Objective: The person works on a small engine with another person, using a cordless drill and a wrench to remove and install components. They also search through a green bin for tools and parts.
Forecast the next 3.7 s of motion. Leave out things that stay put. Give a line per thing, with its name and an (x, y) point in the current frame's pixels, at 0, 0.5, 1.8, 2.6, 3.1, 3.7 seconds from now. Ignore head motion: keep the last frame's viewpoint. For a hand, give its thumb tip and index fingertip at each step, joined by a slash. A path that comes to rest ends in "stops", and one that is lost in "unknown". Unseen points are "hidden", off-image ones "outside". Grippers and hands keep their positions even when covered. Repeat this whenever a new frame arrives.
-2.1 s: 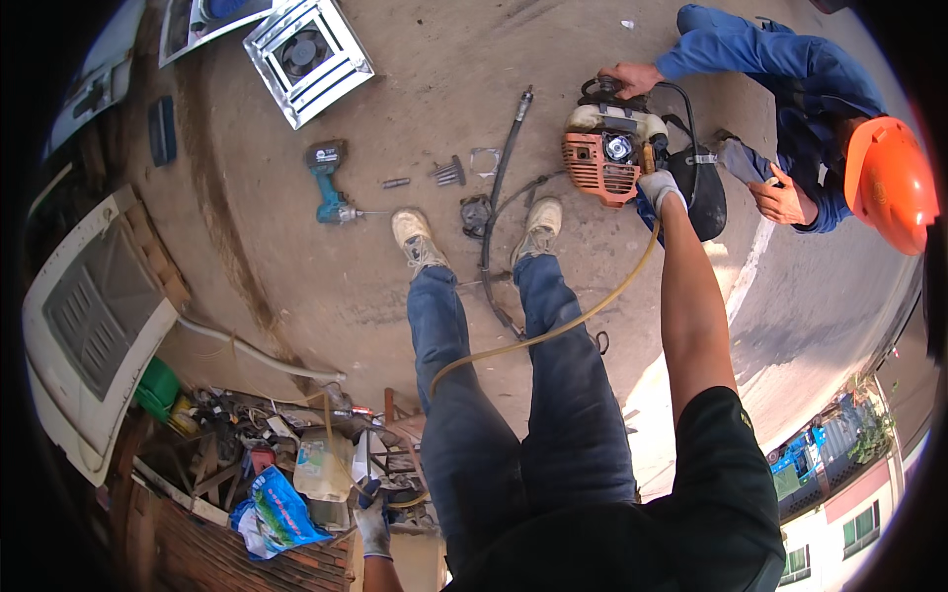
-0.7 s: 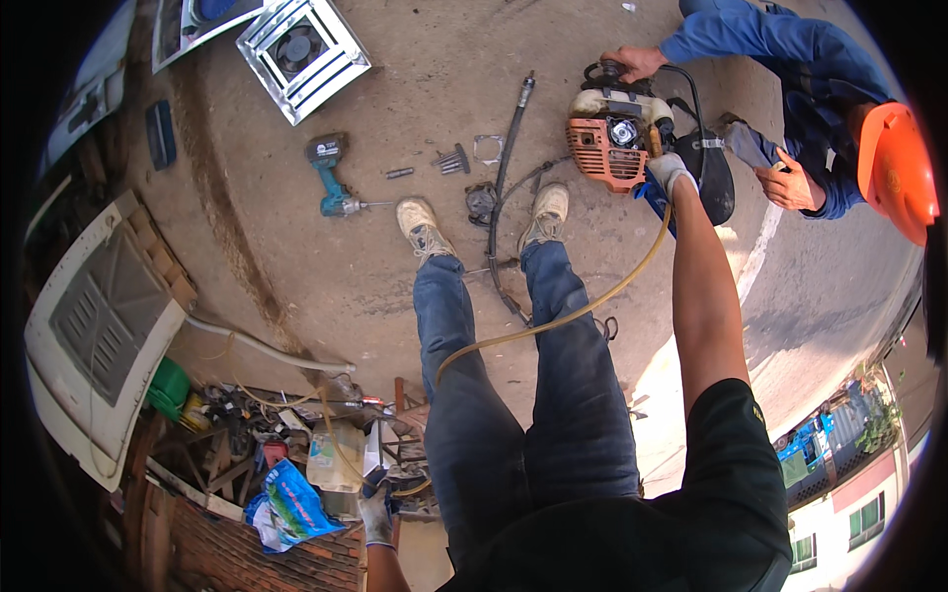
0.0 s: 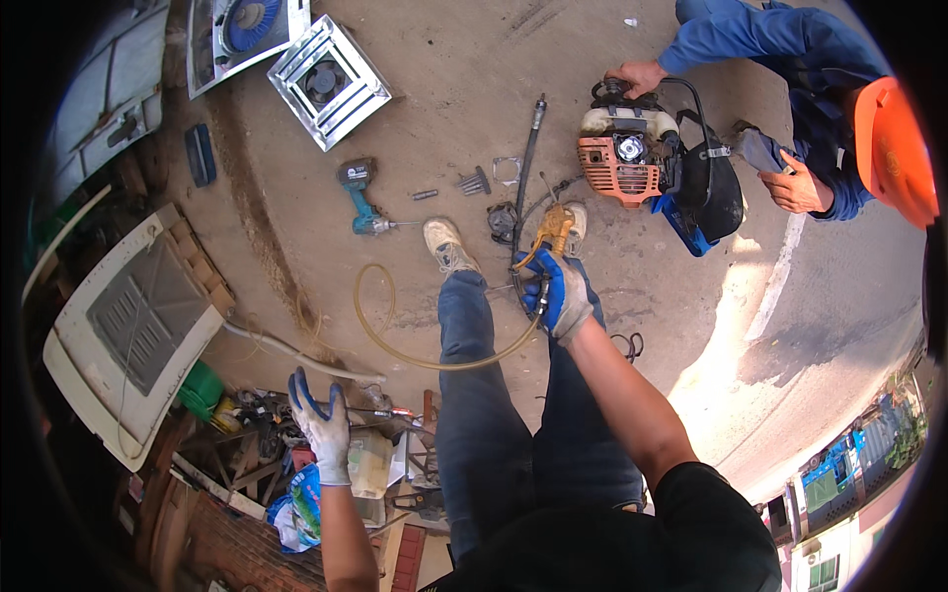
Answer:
yellow air blow gun with hose: (552, 234) (337, 313) (392, 368) stops
left hand: (340, 394)/(302, 371) (330, 406)/(319, 390) (566, 100)/(580, 109) (558, 142)/(569, 147) stops
right hand: (539, 254)/(529, 260) (613, 239)/(601, 231) (523, 151)/(528, 157) (524, 155)/(530, 165) stops

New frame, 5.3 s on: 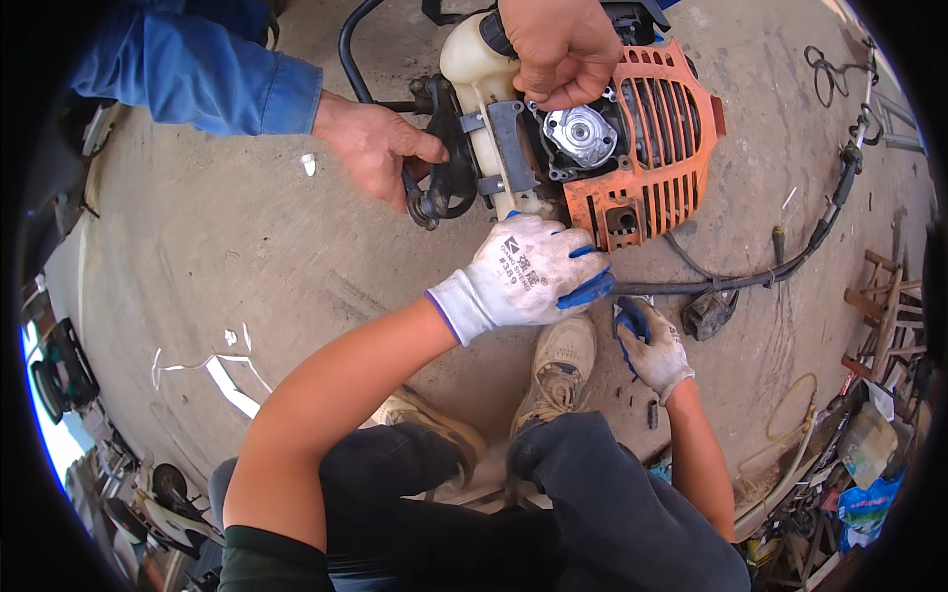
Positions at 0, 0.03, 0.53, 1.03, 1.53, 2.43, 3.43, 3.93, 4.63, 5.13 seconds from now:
thin metal screwdriver bit: hidden hidden hidden (665, 416) (665, 416) hidden (675, 177) (561, 118) hidden hidden
left hand: (583, 294)/(595, 265) (585, 291)/(594, 263) (488, 358)/(477, 350) (383, 451)/(389, 448) (377, 427)/(380, 423) (542, 311)/(526, 298) (637, 216)/(563, 142) (630, 224)/(583, 151) (632, 207)/(597, 155) (628, 211)/(595, 157)
right hand: (622, 328)/(630, 303) (627, 334)/(634, 310) (660, 416)/(666, 407) (631, 423)/(637, 419) (624, 412)/(640, 410) (669, 426)/(676, 418) (733, 228)/(716, 177) (596, 134)/(595, 107) (557, 106)/(567, 87) (553, 89)/(551, 85)

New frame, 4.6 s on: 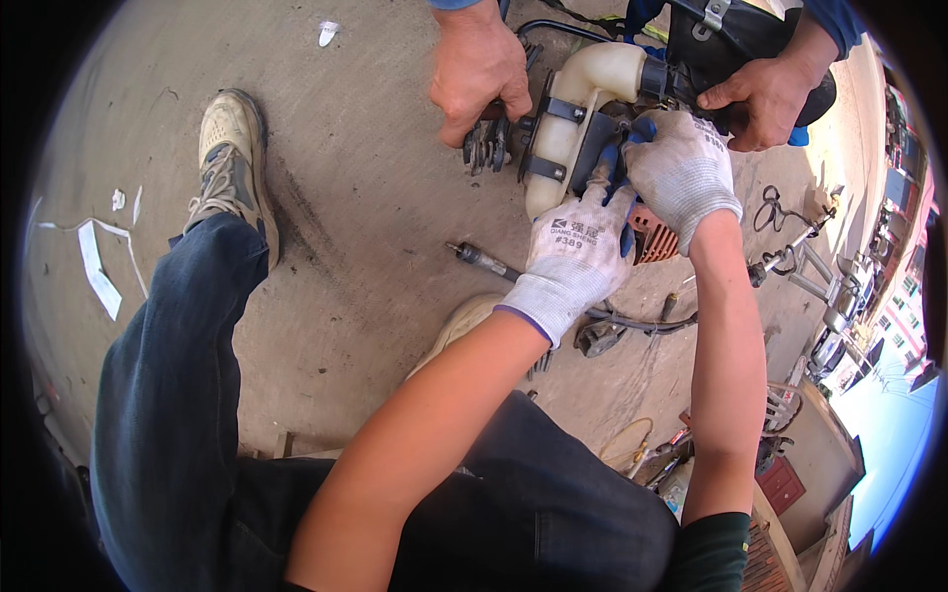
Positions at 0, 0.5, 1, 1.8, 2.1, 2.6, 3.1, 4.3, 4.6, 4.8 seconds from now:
thin metal screwdriver bit: hidden hidden (628, 137) (587, 366) (558, 404) (545, 425) hidden hidden hidden (572, 451)
left hand: (629, 240)/(620, 189) (623, 241)/(617, 189) (623, 240)/(614, 178) (612, 238)/(612, 174) (599, 229)/(603, 149) (681, 404)/(757, 322) (647, 386)/(708, 341) (607, 390)/(659, 328) (597, 322)/(630, 273) (591, 276)/(602, 238)
right hand: (634, 145)/(639, 133) (641, 133)/(636, 126) (653, 171)/(645, 152) (587, 382)/(578, 375) (535, 412)/(538, 407) (523, 424)/(522, 419) (527, 411)/(534, 400) (522, 413)/(534, 402) (503, 452)/(510, 441) (516, 516)/(512, 502)

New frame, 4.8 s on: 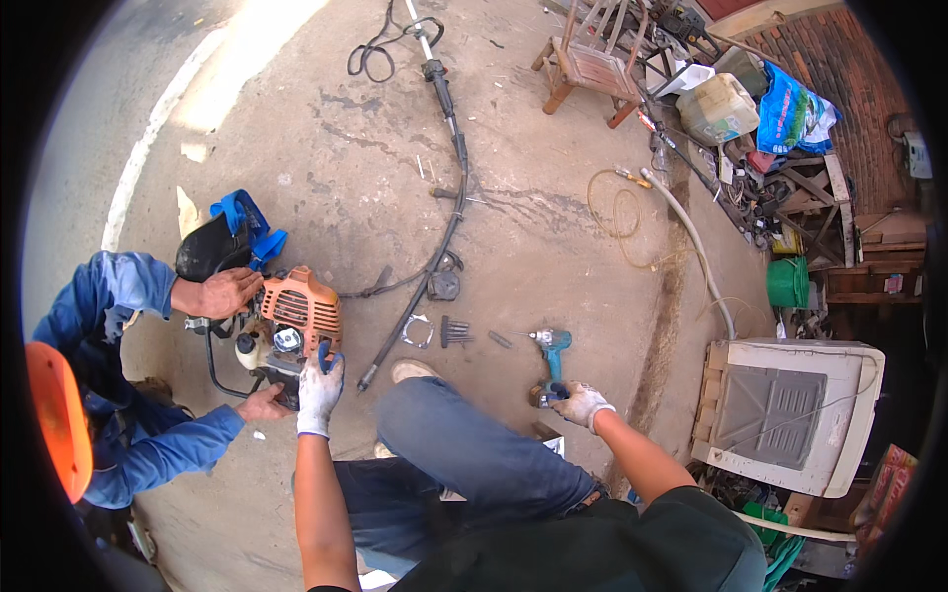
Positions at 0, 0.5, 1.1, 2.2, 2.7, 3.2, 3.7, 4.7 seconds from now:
left hand: (340, 362)/(327, 346) (337, 501)/(321, 487) (490, 408)/(482, 416) (783, 177)/(778, 179) (803, 207)/(800, 206) (811, 235)/(809, 234) (819, 252)/(820, 252) (806, 288)/(801, 278)
right hand: (550, 403)/(557, 390) (645, 537)/(640, 528) (639, 524)/(627, 530) (849, 289)/(842, 292) (855, 307)/(850, 310) (852, 335)/(847, 337) (854, 341)/(850, 343) (820, 305)/(816, 303)

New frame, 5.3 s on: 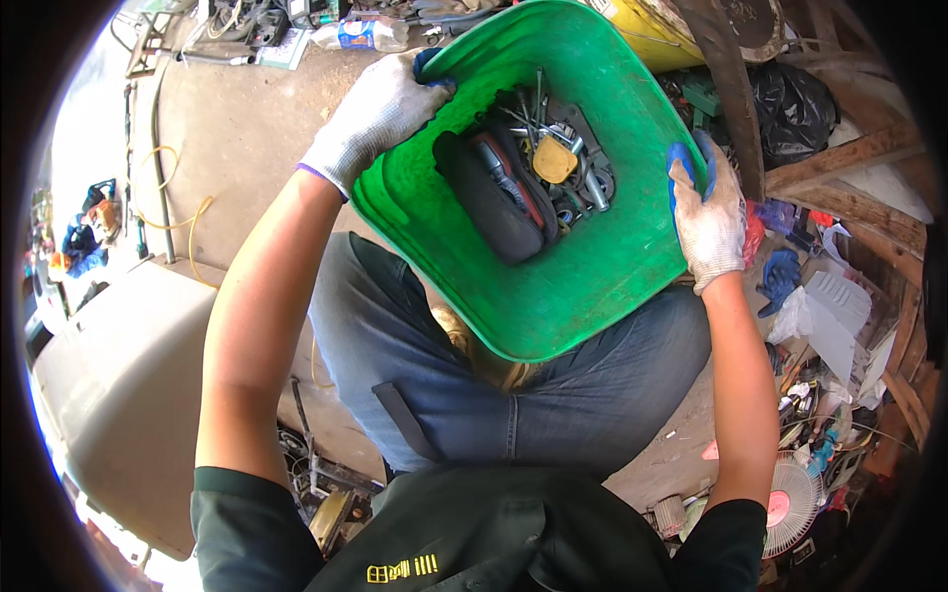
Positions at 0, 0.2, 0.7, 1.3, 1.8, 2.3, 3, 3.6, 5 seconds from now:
green plastic tool bin: (530, 181) (531, 182) (536, 179) (534, 186) (532, 198) (522, 196) (515, 187) (513, 186) (518, 209)
dark tool pouch: (495, 194) (495, 194) (483, 185) (828, 317) hidden hidden hidden hidden hidden
left hand: (449, 86)/(431, 81) (450, 85)/(434, 77) (457, 85)/(449, 75) (456, 78)/(439, 69) (436, 84)/(425, 85) (449, 74)/(455, 64) (456, 81)/(451, 76) (457, 82)/(448, 78) (451, 83)/(460, 68)
right hand: (669, 163)/(702, 136) (525, 216)/(566, 113) (472, 214)/(521, 168) (838, 345)/(846, 298) (679, 304)/(674, 299) (714, 204)/(729, 167) (546, 182)/(559, 176) (560, 190)/(573, 181) (651, 204)/(670, 168)

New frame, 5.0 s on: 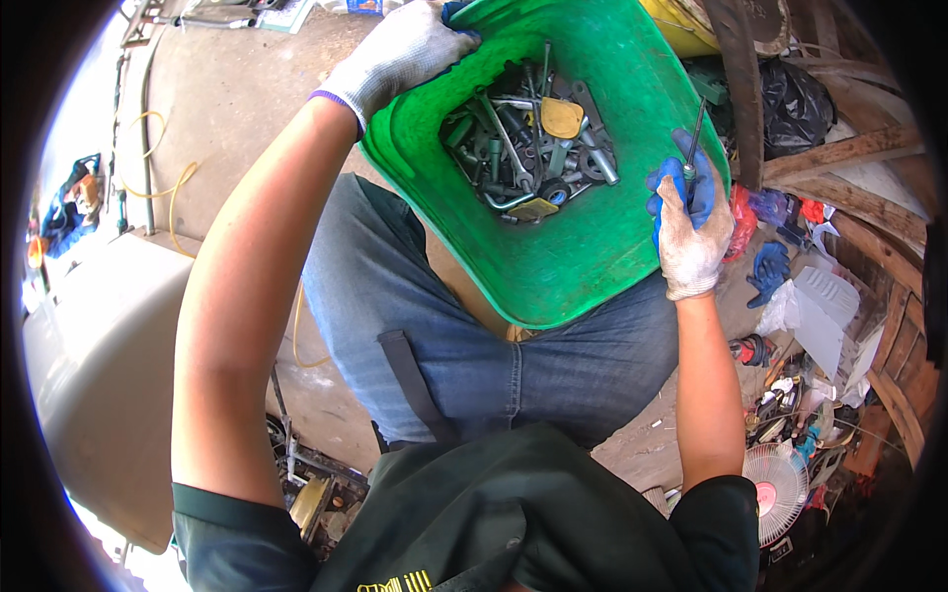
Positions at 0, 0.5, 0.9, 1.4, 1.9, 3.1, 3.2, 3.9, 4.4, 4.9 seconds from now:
green plastic tool bin: (542, 157) (543, 160) (536, 160) (503, 150) (463, 135) hidden hidden hidden hidden hidden
green-handled screwdriver: (690, 160) (682, 160) (680, 163) (664, 170) (701, 411) hidden hidden hidden (55, 206) (76, 197)
left hand: (470, 39)/(479, 28) (471, 40)/(481, 27) (470, 38)/(477, 26) (467, 20)/(430, 18) (185, 415)/(193, 404) unknown
right hand: (665, 172)/(682, 141) (657, 174)/(676, 139) (652, 175)/(676, 141) (648, 177)/(658, 153) (657, 463)/(670, 376) unknown

